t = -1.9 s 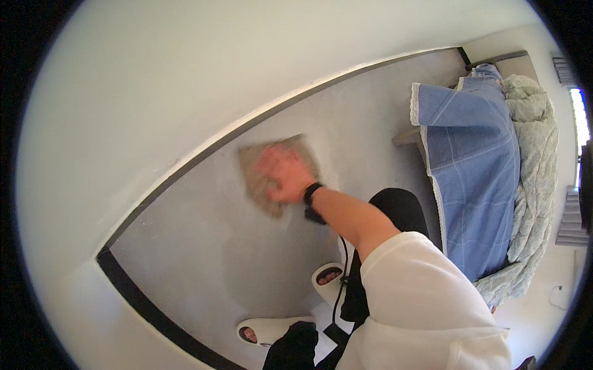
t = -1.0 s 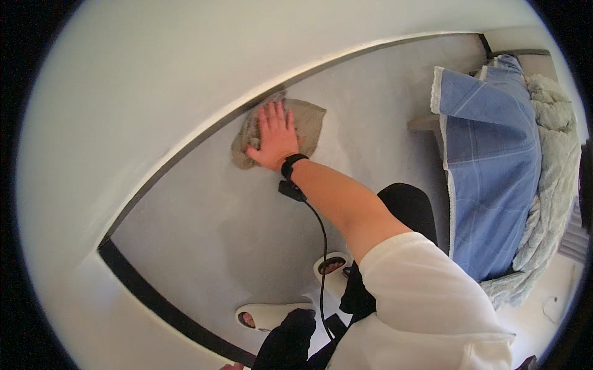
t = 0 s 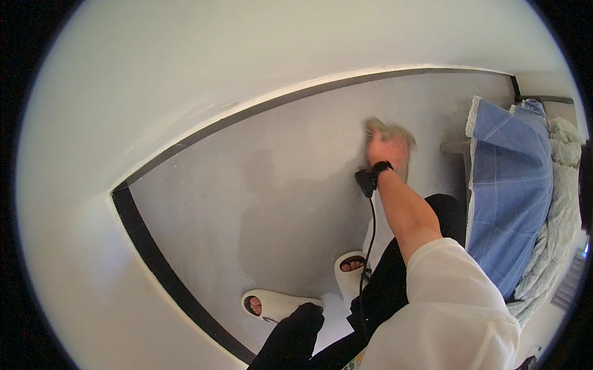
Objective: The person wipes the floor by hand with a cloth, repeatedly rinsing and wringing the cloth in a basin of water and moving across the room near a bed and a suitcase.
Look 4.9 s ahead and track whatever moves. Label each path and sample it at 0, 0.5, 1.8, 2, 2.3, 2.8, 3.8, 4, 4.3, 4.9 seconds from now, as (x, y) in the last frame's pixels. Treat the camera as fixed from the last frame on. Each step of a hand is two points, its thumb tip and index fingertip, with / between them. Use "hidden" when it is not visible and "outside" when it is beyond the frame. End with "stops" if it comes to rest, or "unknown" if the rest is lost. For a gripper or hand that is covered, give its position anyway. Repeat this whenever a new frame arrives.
grey-brown cloth: (390, 145) (255, 171) (283, 135) (242, 152) (308, 128) (300, 129) (200, 186) (262, 160) (217, 160) (173, 179)
right hand: (373, 130)/(399, 133) (246, 193)/(242, 153) (251, 149)/(264, 120) (244, 172)/(236, 148) (284, 130)/(299, 112) (269, 135)/(288, 111) (205, 215)/(191, 192) (252, 163)/(253, 138) (186, 166)/(203, 140) (143, 198)/(153, 170)

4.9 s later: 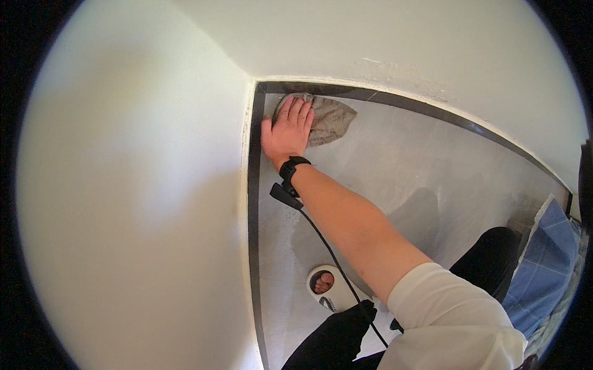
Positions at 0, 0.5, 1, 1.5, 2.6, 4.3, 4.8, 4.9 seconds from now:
grey-brown cloth: (312, 118) (302, 115) (295, 183) (298, 149) (382, 167) (300, 126) (316, 134) (300, 157)
right hand: (267, 117)/(294, 98) (265, 128)/(275, 102) (288, 219)/(274, 198) (279, 186)/(270, 160) (357, 165)/(368, 145) (280, 137)/(280, 106) (292, 162)/(285, 132) (282, 189)/(272, 161)

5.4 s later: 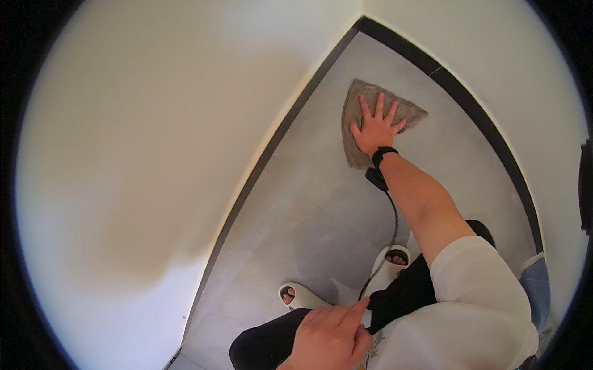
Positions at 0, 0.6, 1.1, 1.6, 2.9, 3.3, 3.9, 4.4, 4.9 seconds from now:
grey-brown cloth: (375, 117) (363, 141) (295, 197) (336, 186) (487, 226) (503, 225) (478, 247) (459, 282) (442, 238)
left hand: (361, 328)/(367, 303) (333, 337)/(338, 312) (303, 357)/(315, 337) (310, 360)/(340, 344) (451, 330)/(459, 311) (461, 323)/(466, 307) (448, 336)/(460, 320) (405, 345)/(418, 331) (392, 341)/(406, 328)
right hand: (352, 125)/(360, 100) (339, 155)/(341, 127) (302, 212)/(292, 189) (313, 204)/(321, 175) (476, 228)/(487, 213) (504, 222)/(513, 222) (477, 245)/(489, 252) (466, 271)/(465, 287) (426, 241)/(447, 227)

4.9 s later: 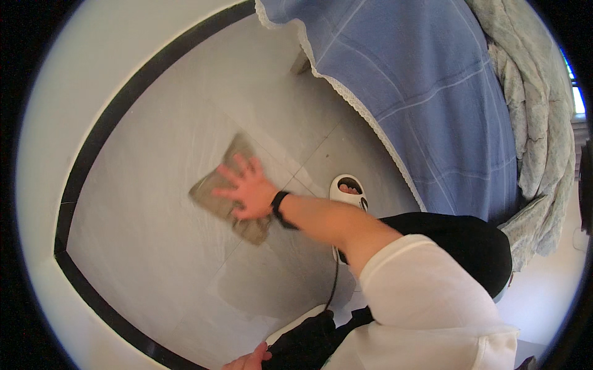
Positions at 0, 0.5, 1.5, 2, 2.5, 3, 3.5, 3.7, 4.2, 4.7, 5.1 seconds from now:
grey-brown cloth: (233, 188) (320, 149) (241, 248) (237, 244) (268, 139) (217, 216) (288, 140) (272, 162) (204, 242) (273, 142) (285, 169)
left hand: outside/(263, 343) outside/(282, 345) outside/(302, 360) outside/(307, 369) outside outside/(293, 356) outside/(297, 363) outside/(299, 369) unknown
right hand: (236, 210)/(216, 185) (301, 148)/(331, 139) (251, 258)/(235, 229) (248, 262)/(231, 239) (252, 137)/(270, 111) (225, 229)/(203, 207) (295, 146)/(303, 122) (279, 176)/(286, 148) (216, 260)/(201, 238) (278, 149)/(277, 140) (293, 187)/(288, 177)

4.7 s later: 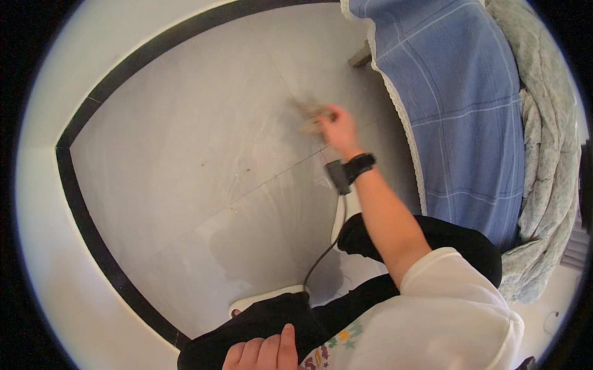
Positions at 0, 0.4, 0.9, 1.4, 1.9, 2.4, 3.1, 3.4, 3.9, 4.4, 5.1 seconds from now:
grey-brown cloth: (314, 115) (313, 146) (315, 113) (200, 220) (199, 168) (287, 105) (320, 118) (248, 205) (332, 101) (249, 94) (222, 199)
left hand: (294, 365)/(292, 325) (296, 365)/(291, 326) outside/(286, 336) (294, 366)/(277, 335) outside/(271, 343) outside/(278, 339) (283, 369)/(277, 340) outside/(272, 360) outside outside outside
right hand: (316, 122)/(318, 115) (314, 164)/(314, 153) (308, 134)/(307, 124) (219, 214)/(209, 212) (207, 169)/(215, 170) (290, 120)/(283, 109) (321, 130)/(316, 118) (261, 223)/(251, 213) (333, 95)/(340, 89) (260, 110)/(256, 98) (223, 205)/(234, 199)

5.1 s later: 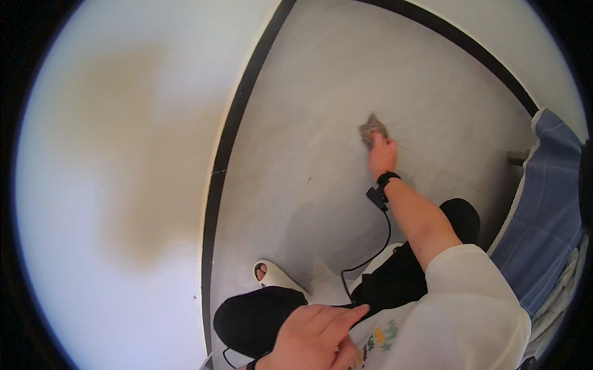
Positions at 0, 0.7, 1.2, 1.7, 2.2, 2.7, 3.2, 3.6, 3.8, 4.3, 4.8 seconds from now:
grey-brown cloth: (373, 131) (312, 154) (366, 122) (256, 185) (234, 209) (244, 151) (281, 105) (232, 229) (317, 116) (278, 172) (299, 199)
left hand: (348, 333)/(373, 306) (263, 306)/(253, 303) (250, 322)/(247, 314) (262, 310)/(261, 298) (262, 315)/(261, 303) (247, 306)/(244, 293) (244, 308)/(243, 298) (238, 303)/(240, 294) (237, 310)/(242, 302) (250, 305)/(259, 297) (267, 304)/(278, 296)
right hand: (373, 134)/(378, 141) (315, 173)/(314, 164) (360, 128)/(365, 118) (265, 187)/(270, 179) (239, 211)/(245, 203) (249, 166)/(246, 159) (280, 124)/(281, 115) (235, 232)/(241, 226) (324, 129)/(323, 123) (277, 173)/(292, 176) (295, 211)/(308, 197)

